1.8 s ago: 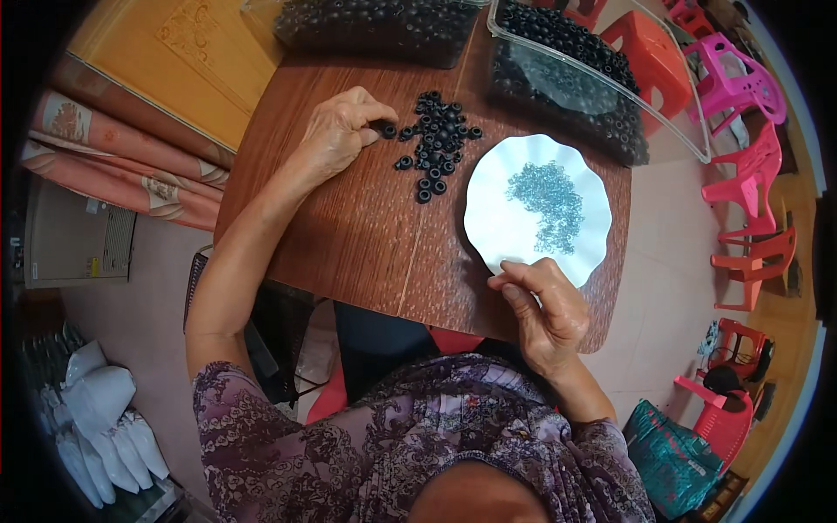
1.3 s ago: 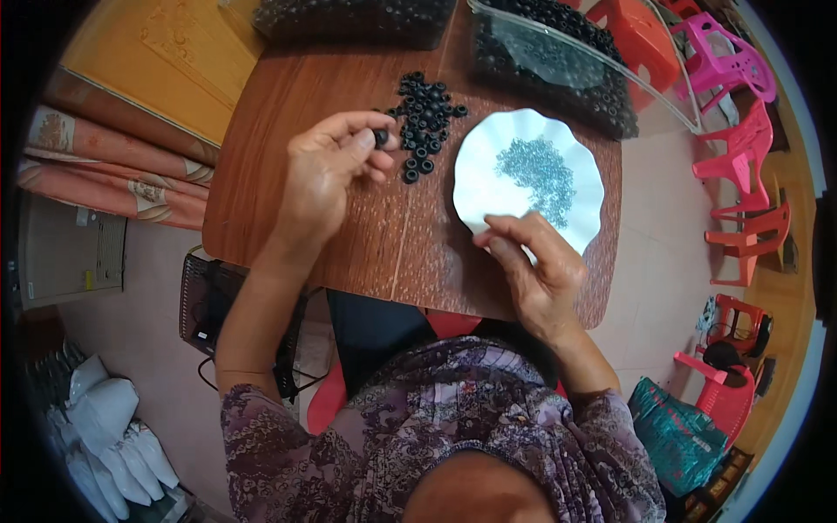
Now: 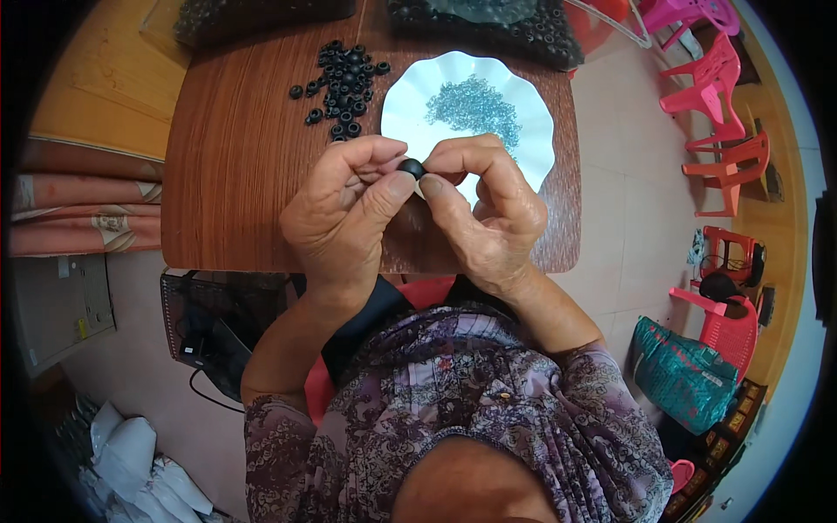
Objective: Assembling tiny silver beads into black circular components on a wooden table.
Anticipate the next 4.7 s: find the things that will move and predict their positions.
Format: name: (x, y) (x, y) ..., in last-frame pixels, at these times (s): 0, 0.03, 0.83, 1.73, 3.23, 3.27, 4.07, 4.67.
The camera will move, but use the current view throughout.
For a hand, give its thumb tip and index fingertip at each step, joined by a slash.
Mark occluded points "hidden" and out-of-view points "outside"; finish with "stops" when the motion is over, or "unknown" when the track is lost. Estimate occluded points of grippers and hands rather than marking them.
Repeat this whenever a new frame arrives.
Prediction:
black round plastic shell: (411, 170) (413, 168) (390, 178) (358, 180) (384, 179) (384, 179) (391, 182) (398, 188)
left hand: (405, 175)/(397, 145) (407, 175)/(398, 143) (372, 173)/(393, 166) (349, 180)/(371, 166) (372, 179)/(390, 167) (372, 179)/(390, 167) (382, 181)/(394, 169) (388, 189)/(399, 178)
right hand: (431, 181)/(437, 161) (434, 181)/(439, 160) (421, 217)/(413, 200) (469, 125)/(454, 114) (450, 160)/(445, 152) (450, 161)/(446, 153) (431, 184)/(417, 171) (425, 192)/(414, 178)

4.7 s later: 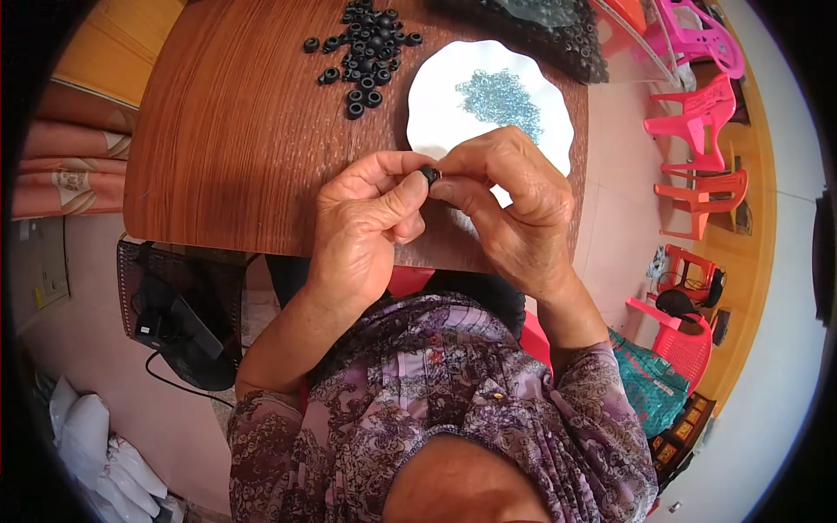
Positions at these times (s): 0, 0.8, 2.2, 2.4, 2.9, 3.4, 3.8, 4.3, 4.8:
black round plastic shell: (429, 175) (402, 159) (429, 180) (432, 187) (433, 192) (420, 178) (382, 144) hidden hidden
black round plastic shell: (311, 44) (311, 44) (311, 44) (311, 44) (311, 44) (311, 44) (311, 44) (311, 44) (335, 64)
tiny silver bead: (438, 174) (405, 155) hidden hidden hidden hidden hidden hidden hidden
left hand: (416, 174)/(426, 164) (385, 153)/(419, 154) (425, 184)/(428, 163) (430, 190)/(432, 169) (421, 184)/(432, 177) (417, 179)/(428, 175) (376, 145)/(382, 130) unknown
right hand: (454, 184)/(450, 167) (414, 204)/(399, 172) (451, 192)/(456, 177) (448, 197)/(457, 177) (437, 203)/(446, 170) (435, 193)/(434, 172) (442, 200)/(457, 152) (500, 214)/(512, 193) (474, 213)/(483, 196)

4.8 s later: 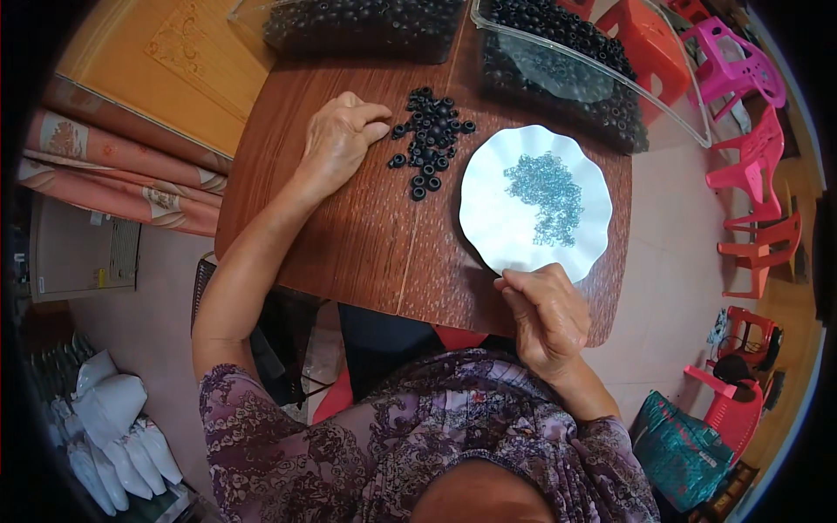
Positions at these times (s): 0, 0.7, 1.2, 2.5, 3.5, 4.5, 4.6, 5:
black round plastic shell: (398, 157) (437, 208) (493, 243) (489, 255) (457, 242) (461, 243) stops
tiny silver bead: hidden hidden hidden hidden hidden hidden (503, 227) (473, 247)
left hand: (385, 128)/(386, 114) (421, 198)/(442, 186) (479, 234)/(496, 228) (482, 255)/(495, 241) (449, 242)/(459, 228) (451, 242)/(464, 230) (453, 243)/(465, 228) (460, 249)/(469, 230)
right hand: (509, 287)/(514, 273) (502, 266)/(505, 252) (507, 260)/(521, 236) (533, 235)/(529, 224) (527, 217)/(515, 208) (523, 228)/(522, 221) (519, 231)/(516, 224) (475, 256)/(486, 246)

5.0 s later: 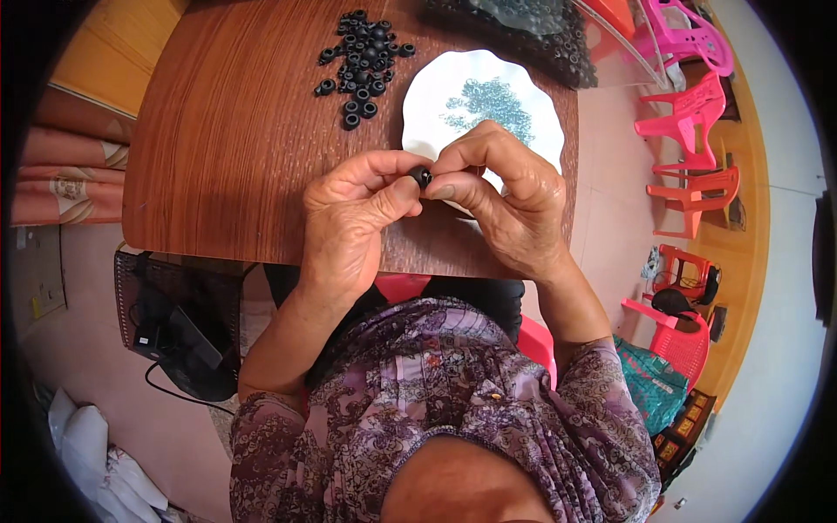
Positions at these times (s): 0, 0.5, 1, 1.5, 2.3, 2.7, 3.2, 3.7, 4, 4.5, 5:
black round plastic shell: (420, 177) (425, 183) (407, 168) (268, 123) (299, 119) (327, 128) (383, 154) (405, 166) (416, 170) (443, 179) (458, 182)
black round plastic shell: hidden hidden hidden (346, 77) (322, 138) (347, 153) (390, 180) (411, 193) (420, 199) (437, 210) (443, 217)
small black plastic cap: hidden hidden hidden hidden hidden hidden (414, 145) (422, 164) (428, 169) (451, 173) (466, 171)
tiny silver bead: (428, 177) (371, 153) (316, 134) (269, 120) (301, 115) (332, 125) (387, 153) hidden hidden hidden hidden
left hand: (410, 181)/(417, 159) (424, 195)/(426, 170) (402, 171)/(413, 155) (258, 127)/(270, 109) (290, 122)/(303, 105) (325, 134)/(325, 115) (368, 160)/(384, 136) (395, 166)/(399, 146) (406, 171)/(412, 157) (431, 176)/(442, 168) (444, 177)/(456, 176)
right hand: (431, 186)/(443, 174) (430, 193)/(444, 179) (416, 166)/(428, 168) (362, 80)/(343, 63) (326, 158)/(318, 122) (362, 162)/(359, 139) (420, 159)/(424, 139) (423, 176)/(430, 160) (433, 179)/(441, 168) (456, 182)/(455, 161) (466, 201)/(471, 160)

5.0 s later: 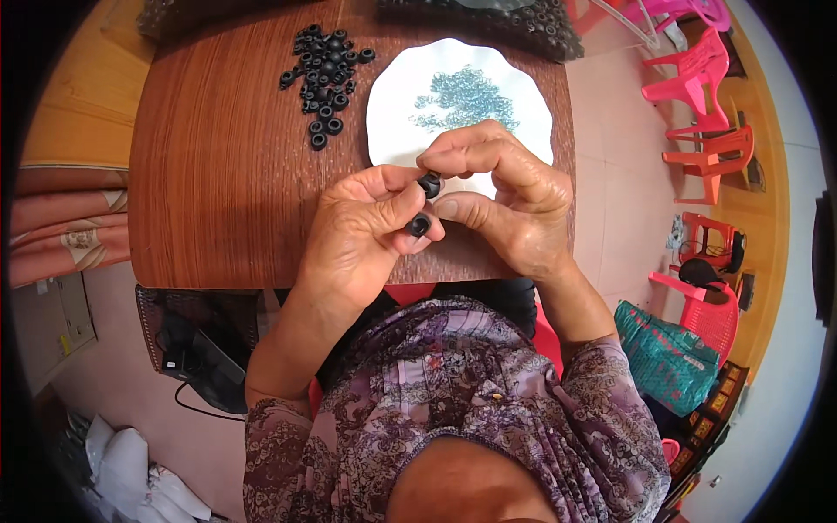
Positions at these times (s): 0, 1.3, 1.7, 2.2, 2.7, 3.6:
black round plastic shell: (429, 187) (447, 147) (435, 133) (427, 138) (394, 158) (435, 162)
black round plastic shell: (418, 225) hidden hidden (439, 159) stops
small black plastic cap: (433, 175) (494, 131) (494, 137) hidden hidden hidden
left hand: (410, 185)/(428, 180) (432, 146)/(434, 142) (431, 141)/(437, 124) (426, 144)/(428, 131) (391, 162)/(392, 144) (428, 166)/(434, 147)
right hand: (439, 206)/(435, 163) (485, 142)/(491, 122) (486, 149)/(491, 130) (489, 135)/(484, 125) (468, 147)/(464, 140) (451, 160)/(447, 144)

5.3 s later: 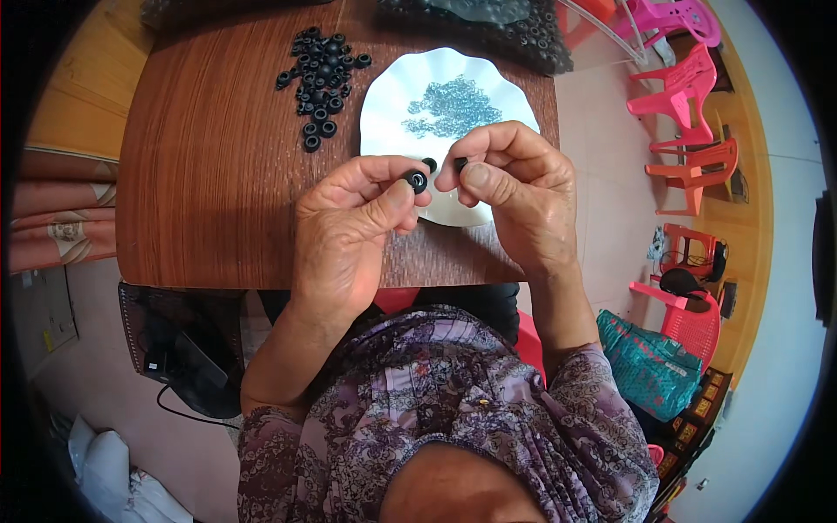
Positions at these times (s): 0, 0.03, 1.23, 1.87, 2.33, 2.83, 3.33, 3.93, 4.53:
black round plastic shell: (415, 182) (413, 182) (405, 192) (409, 191) (420, 197) (414, 205) (397, 184) hidden hidden
small black plastic cap: (462, 165) (458, 165) (424, 183) (418, 184) (427, 189) hidden hidden hidden hidden
left hand: (401, 183)/(414, 165) (399, 182)/(412, 165) (403, 201)/(402, 178) (396, 189)/(410, 173) (396, 193)/(417, 185) (396, 197)/(410, 202) (394, 191)/(404, 187) unknown
right hand: (471, 164)/(453, 145) (469, 165)/(451, 146) (428, 191)/(428, 169) (423, 203)/(430, 173) (421, 205)/(434, 173) (410, 219)/(425, 189) (417, 197)/(416, 172) (499, 177)/(506, 146) (444, 170)/(434, 156)

